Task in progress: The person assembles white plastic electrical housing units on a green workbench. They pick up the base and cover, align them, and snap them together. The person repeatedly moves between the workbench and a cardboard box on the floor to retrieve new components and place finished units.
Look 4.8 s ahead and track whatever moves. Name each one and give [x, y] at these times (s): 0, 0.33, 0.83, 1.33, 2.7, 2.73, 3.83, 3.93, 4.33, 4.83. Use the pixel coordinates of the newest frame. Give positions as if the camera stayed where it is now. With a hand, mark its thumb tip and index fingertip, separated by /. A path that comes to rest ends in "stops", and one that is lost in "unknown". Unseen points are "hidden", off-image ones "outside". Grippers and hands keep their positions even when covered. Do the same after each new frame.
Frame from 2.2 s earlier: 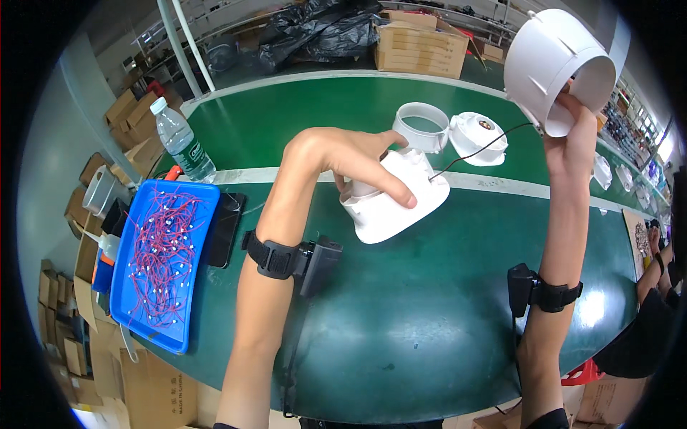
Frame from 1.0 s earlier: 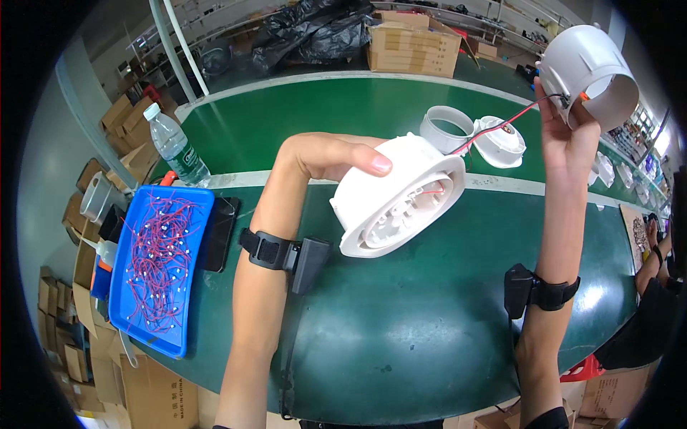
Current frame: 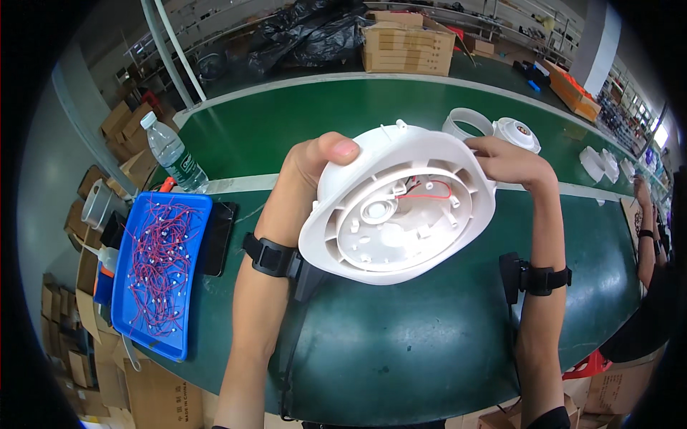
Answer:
white plastic housing base: [397, 204] [397, 201] [403, 206] [405, 203] [397, 189] [398, 186] [382, 250] [381, 260] [389, 252] [359, 221]
white plastic ring cover with wire: [485, 167] [478, 257] [478, 257] [500, 199] [477, 210] [479, 210] [471, 230] [470, 232] [486, 246] [492, 253]
left hand: [341, 142]/[372, 151] [341, 139]/[372, 149] [350, 136]/[376, 152] [378, 134]/[412, 155] [374, 108]/[394, 126] [373, 109]/[394, 126] [373, 285]/[389, 191] [370, 301]/[388, 202] [381, 302]/[388, 197] [361, 268]/[348, 172]
right hand: [465, 157]/[455, 151] [457, 142]/[433, 134] [473, 154]/[475, 156] [467, 125]/[469, 129] [444, 139]/[443, 107] [440, 145]/[440, 107] [446, 257]/[445, 249] [447, 278]/[450, 277] [420, 305]/[420, 300] [481, 261]/[479, 256]

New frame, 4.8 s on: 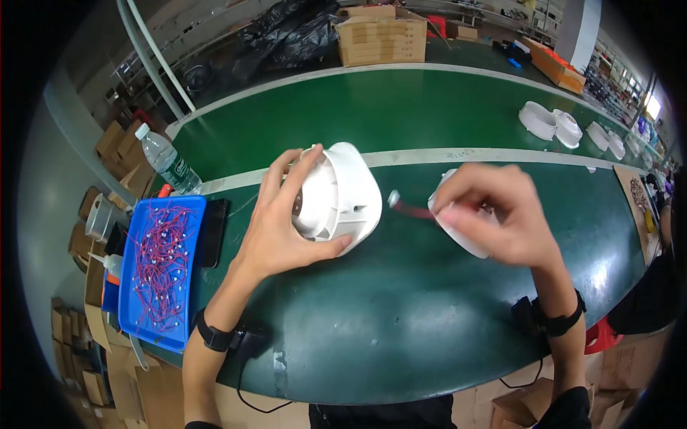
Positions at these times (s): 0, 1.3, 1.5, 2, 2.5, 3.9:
white plastic housing base: [337, 198] [324, 130] [474, 116] stops
white plastic ring cover with wire: [464, 212] [425, 115] [551, 124] stops
left hand: [341, 242]/[320, 152] [331, 132]/[321, 90] [322, 171]/[326, 137] [362, 183]/[371, 160] [454, 229]/[462, 204] outside
right hand: [446, 217]/[444, 212] [447, 125]/[437, 114] [471, 156]/[462, 133] [519, 343]/[529, 308] [514, 315]/[524, 297] outside

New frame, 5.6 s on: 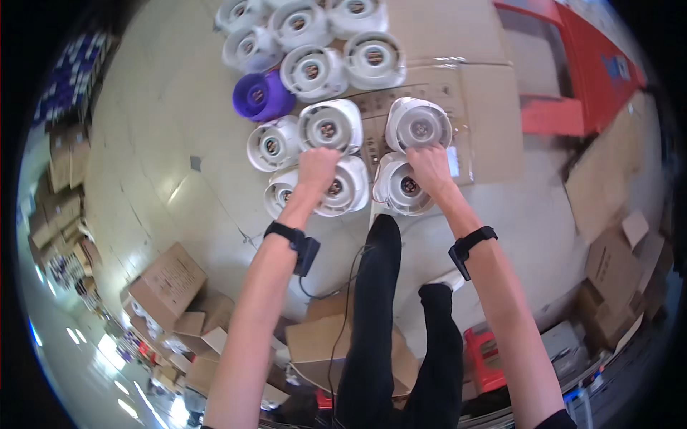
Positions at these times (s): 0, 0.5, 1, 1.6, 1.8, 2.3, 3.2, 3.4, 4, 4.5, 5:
pair of white housing units: [334, 157] [460, 304] [538, 414] [517, 416] [517, 417] [523, 418] hidden hidden hidden hidden hidden
pair of white housing units: [412, 157] [532, 371] outside outside [499, 428] outside hidden hidden hidden hidden hidden
white plastic housing base: [375, 61] [375, 61] [375, 61] [375, 61] [375, 61] [375, 61] [375, 61] [375, 61] [375, 61] [375, 63] [396, 63]
white plastic ring cover with wire: [375, 58] [375, 58] [375, 58] [375, 58] [375, 58] [375, 58] [375, 58] [375, 58] [375, 58] [373, 55] [396, 59]
left hand: [329, 163]/[332, 163] [416, 239]/[428, 224] [544, 395]/[544, 395] [519, 409]/[520, 409] [520, 410]/[520, 410] [529, 411]/[526, 413] [440, 400]/[440, 395] [394, 404]/[390, 400] [325, 292]/[321, 272] [297, 209]/[291, 171] [301, 193]/[299, 167]
right hand: [416, 165]/[415, 162] [515, 366]/[522, 364] outside [488, 423]/[489, 423] [498, 419]/[500, 419] [509, 420]/[511, 419] [461, 377]/[456, 369] [530, 320]/[532, 317] [513, 251]/[514, 246] [361, 71]/[385, 75] [357, 76]/[383, 68]

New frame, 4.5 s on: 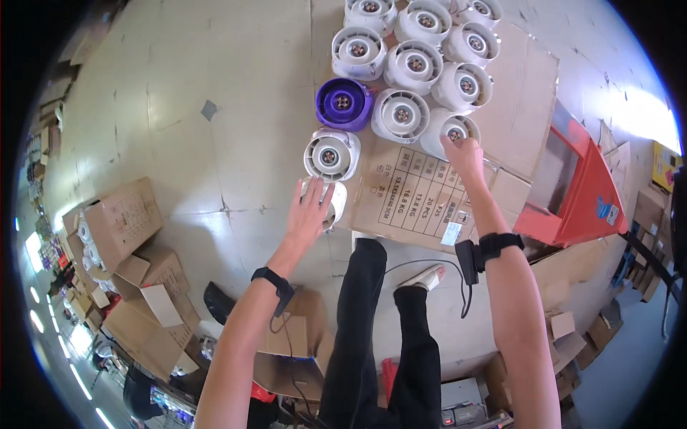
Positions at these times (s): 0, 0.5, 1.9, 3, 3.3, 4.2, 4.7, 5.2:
pair of white housing units: [328, 177] [328, 181] [314, 197] [484, 400] outside outside outside outside
white plastic housing base: [449, 136] [457, 140] [457, 152] outside outside outside outside outside
white plastic ring cover with wire: [455, 133] [462, 140] [469, 159] outside outside outside outside outside
white plastic housing base: [400, 116] [400, 119] [404, 156] outside outside outside outside outside
white plastic ring cover with wire: [403, 114] [406, 117] [422, 167] outside outside outside outside outside
left hand: [317, 218]/[331, 184] [325, 204]/[336, 182] [310, 207]/[317, 199] [481, 408]/[487, 405] outside outside outside outside
right hand: [439, 139]/[450, 150] [425, 133]/[444, 136] [442, 166]/[450, 168] outside outside outside outside outside

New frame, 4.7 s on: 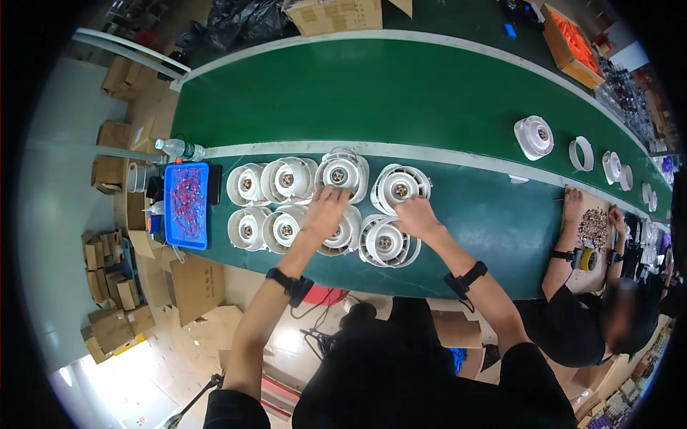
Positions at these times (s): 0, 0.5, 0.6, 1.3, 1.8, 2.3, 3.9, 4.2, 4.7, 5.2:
white plastic housing base: [400, 190] [401, 195] [411, 195] [423, 127] [415, 72] [415, 72] [415, 72] [415, 72] [440, 58] [462, 76]
white plastic ring cover with wire: [403, 189] [430, 189] [441, 190] [462, 138] [396, 48] [396, 48] [390, 58] [428, 40] [499, 29] [491, 51]
white plastic housing base: [386, 242] [388, 243] [388, 243] [388, 243] [387, 237] [405, 224] [380, 67] stops
white plastic ring cover with wire: [390, 242] [429, 239] [430, 238] [450, 221] [461, 205] [473, 175] [284, 84] stops
left hand: [337, 209]/[345, 193] [395, 218]/[395, 202] [401, 201]/[399, 183] [396, 137]/[393, 133] [382, 244]/[391, 223] [400, 235]/[413, 208] [316, 162]/[319, 150] [335, 153]/[339, 146] [344, 153]/[349, 146] [377, 137]/[383, 127]
right hand: [404, 222]/[403, 217] [438, 226]/[434, 215] [439, 228]/[437, 211] [462, 236]/[472, 214] [473, 215]/[469, 224] [497, 188]/[491, 186] [403, 66]/[401, 61] [438, 54]/[437, 54] [516, 57]/[513, 54] [500, 79]/[503, 77]

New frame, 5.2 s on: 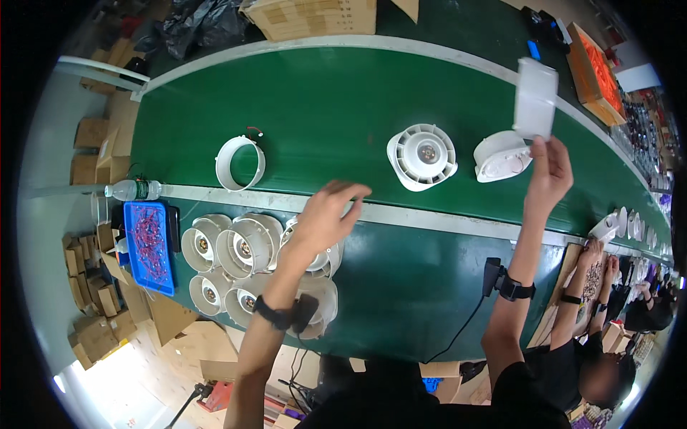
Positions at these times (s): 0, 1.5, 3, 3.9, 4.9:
white plastic housing base: [502, 157] [480, 176] [494, 196] [545, 184] [548, 223]
white plastic ring cover with wire: [535, 99] [415, 125] [462, 148] [497, 170] [497, 170]
left hand: [359, 204]/[368, 190] [430, 197]/[434, 167] [451, 197]/[447, 194] [437, 210]/[446, 197] [233, 367]/[235, 360]
right hand: [538, 140]/[541, 136] [467, 193]/[462, 181] [476, 202]/[481, 194] [541, 190]/[557, 182] [390, 174]/[395, 179]

